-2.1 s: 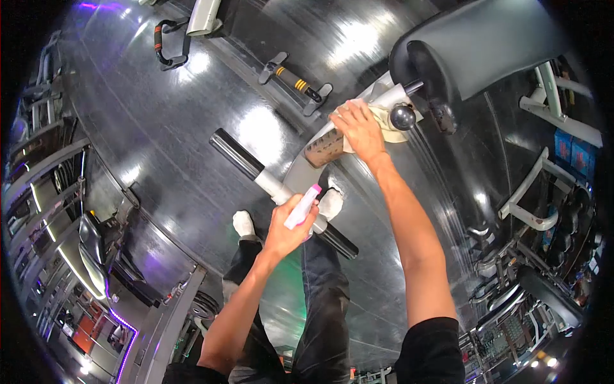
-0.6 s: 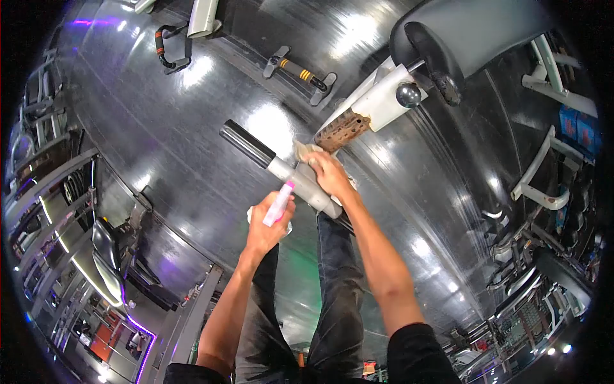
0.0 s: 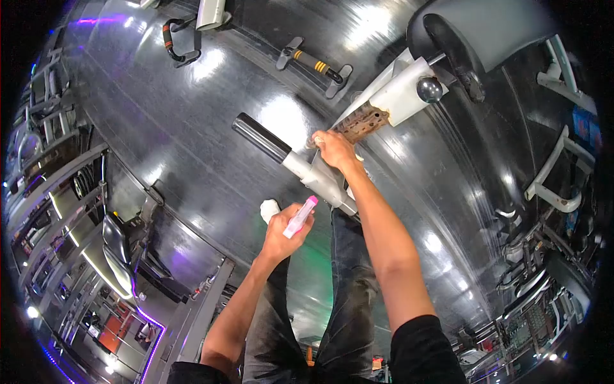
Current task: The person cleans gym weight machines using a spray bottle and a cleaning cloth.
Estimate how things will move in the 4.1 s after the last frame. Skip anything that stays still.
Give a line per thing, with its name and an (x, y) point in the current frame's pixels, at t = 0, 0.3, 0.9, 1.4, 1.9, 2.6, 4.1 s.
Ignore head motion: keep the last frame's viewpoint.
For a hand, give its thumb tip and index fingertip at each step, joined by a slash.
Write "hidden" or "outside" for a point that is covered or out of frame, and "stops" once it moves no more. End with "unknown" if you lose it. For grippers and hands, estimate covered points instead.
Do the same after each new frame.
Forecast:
spray bottle with white and pink nozzle: (299, 218) (296, 224) (252, 245) (268, 260) (263, 267) (256, 285) outside
pale yellow cleaning cloth: (319, 143) (332, 192) (290, 144) (361, 212) (298, 157) (354, 194) outside
left hand: (311, 221)/(310, 213) (305, 224)/(304, 218) (258, 248)/(259, 242) (272, 262)/(271, 256) (267, 269)/(264, 262) (260, 289)/(258, 281) outside
right hand: (322, 143)/(317, 139) (325, 217)/(314, 210) (259, 162)/(254, 159) (352, 233)/(347, 227) (305, 170)/(307, 158) (358, 214)/(356, 204) outside

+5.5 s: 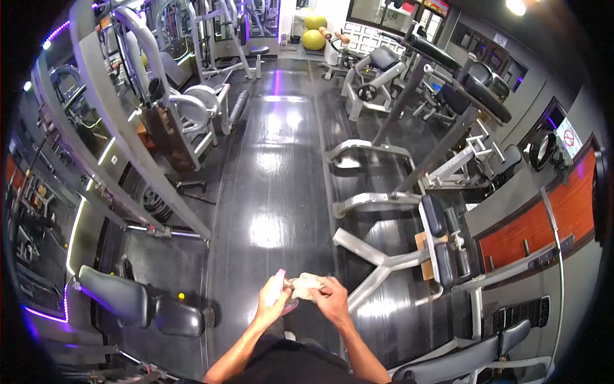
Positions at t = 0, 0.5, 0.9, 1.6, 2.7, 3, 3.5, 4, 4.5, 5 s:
spray bottle with white and pink nozzle: (281, 293) (296, 190) (300, 153) (296, 165) (290, 186) stops
pale yellow cleaning cloth: (306, 286) (314, 182) (315, 155) (307, 181) (301, 188) stops
left hand: (289, 289)/(288, 283) (306, 184)/(304, 178) (309, 151)/(307, 147) (301, 165)/(298, 164) (293, 189)/(288, 187) (293, 190)/(287, 187) (301, 160)/(302, 164) (315, 137)/(318, 142) (336, 161)/(336, 169) (351, 232)/(350, 239)
right hand: (313, 290)/(317, 278) (298, 199)/(306, 177) (318, 156)/(321, 154) (308, 180)/(310, 181) (302, 186)/(301, 188) (302, 190)/(302, 192) (327, 164)/(324, 166) (359, 167)/(356, 167) (337, 216)/(333, 211) (327, 297)/(328, 289)

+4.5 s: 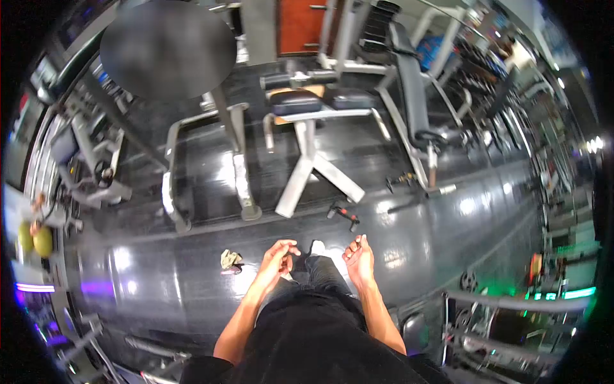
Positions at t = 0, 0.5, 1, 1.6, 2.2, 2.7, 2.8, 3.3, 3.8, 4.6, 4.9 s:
black push-up bar with red-orange stripes: (343, 215) (343, 215) (343, 215) (343, 215) (344, 214) (344, 213) (346, 211) (361, 186) (373, 152) (336, 92) (326, 95)
left hand: (286, 245)/(295, 244) (366, 215)/(369, 215) (376, 198)/(375, 198) (360, 202)/(360, 201) (352, 218)/(346, 219) (353, 216)/(348, 218) (355, 214)/(351, 215) (373, 191)/(365, 191) (393, 164)/(378, 157) (344, 103)/(336, 97) (335, 106)/(327, 100)
right hand: (365, 236)/(358, 241) (424, 231)/(416, 231) (429, 184)/(419, 189) (389, 167)/(384, 173) (351, 206)/(349, 207) (347, 214)/(346, 215) (349, 211)/(347, 213) (372, 190)/(363, 190) (385, 161)/(375, 158) (342, 98)/(336, 94) (331, 102)/(327, 99)

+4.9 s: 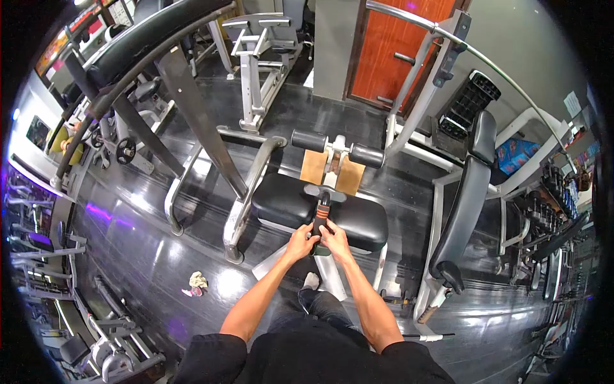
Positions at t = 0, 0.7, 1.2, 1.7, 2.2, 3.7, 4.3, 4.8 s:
spray bottle with white and pink nozzle: (193, 292) (193, 292) (193, 292) (193, 292) (193, 292) (193, 292) (193, 292) (172, 300)
pale yellow cleaning cloth: (198, 280) (198, 280) (198, 280) (198, 280) (198, 280) (198, 280) (196, 279) (181, 286)
left hand: (319, 238)/(316, 223) (319, 231)/(315, 216) (319, 232)/(312, 214) (284, 238)/(279, 225) (201, 319)/(197, 311) (189, 301)/(185, 301) (194, 291)/(189, 289) (173, 298)/(170, 298)
right hand: (320, 228)/(322, 218) (321, 219)/(322, 212) (320, 219)/(326, 211) (330, 218)/(329, 212) (226, 274)/(223, 271) (183, 286)/(183, 286) (198, 284)/(197, 280) (182, 285)/(184, 284)

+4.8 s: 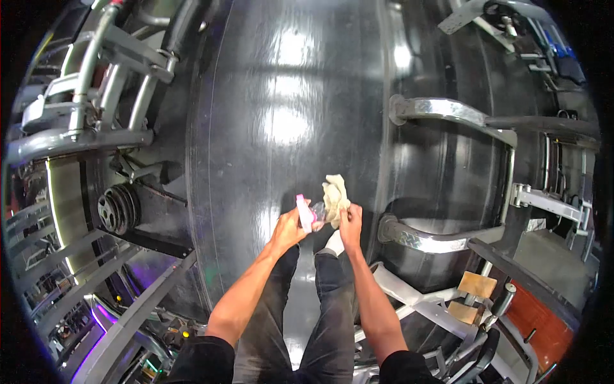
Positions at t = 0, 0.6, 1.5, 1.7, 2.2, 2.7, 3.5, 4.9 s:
spray bottle with white and pink nozzle: (308, 213) (357, 369) outside outside outside outside outside outside
pale yellow cleaning cloth: (335, 199) (393, 318) outside outside outside outside outside (476, 373)
left hand: (319, 224)/(308, 202) outside/(369, 361) outside outside outside outside outside outside
right hand: (342, 210)/(344, 207) (420, 331)/(416, 305) outside outside outside outside outside (478, 376)/(479, 370)

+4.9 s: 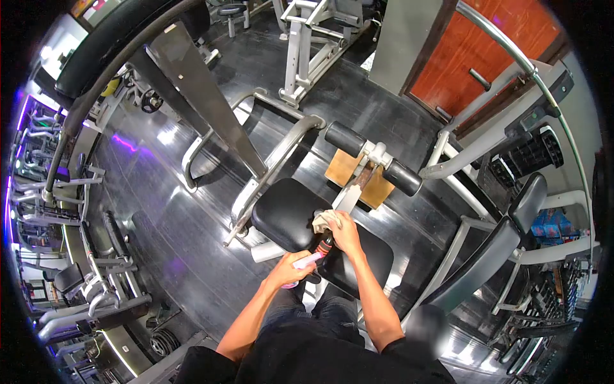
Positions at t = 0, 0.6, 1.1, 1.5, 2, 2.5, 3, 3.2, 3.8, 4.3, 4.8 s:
spray bottle with white and pink nozzle: (301, 266) (311, 271) (311, 270) (312, 269) (311, 269) (314, 270) (315, 273) (316, 271) (320, 269) (318, 268) (315, 270)
pale yellow cleaning cloth: (325, 221) (324, 220) (321, 219) (345, 233) (349, 223) (355, 227) (343, 222) (353, 237) (321, 222) (340, 216) (309, 208)
black push-up bar with red-orange stripes: (322, 250) (327, 249) (328, 248) (327, 244) (328, 245) (329, 245) (330, 245) (331, 244) (332, 247) (332, 242) (328, 246)
left hand: (313, 266)/(312, 264) (322, 271)/(321, 262) (326, 272)/(332, 262) stops
right hand: (329, 221)/(331, 214) (328, 225)/(327, 215) (331, 228)/(324, 223) (348, 244)/(348, 236) (347, 240)/(341, 226) (355, 217)/(352, 211) (348, 235)/(339, 226) (350, 254)/(345, 246) (325, 231)/(327, 224) (349, 233)/(342, 221) (324, 215)/(314, 212)

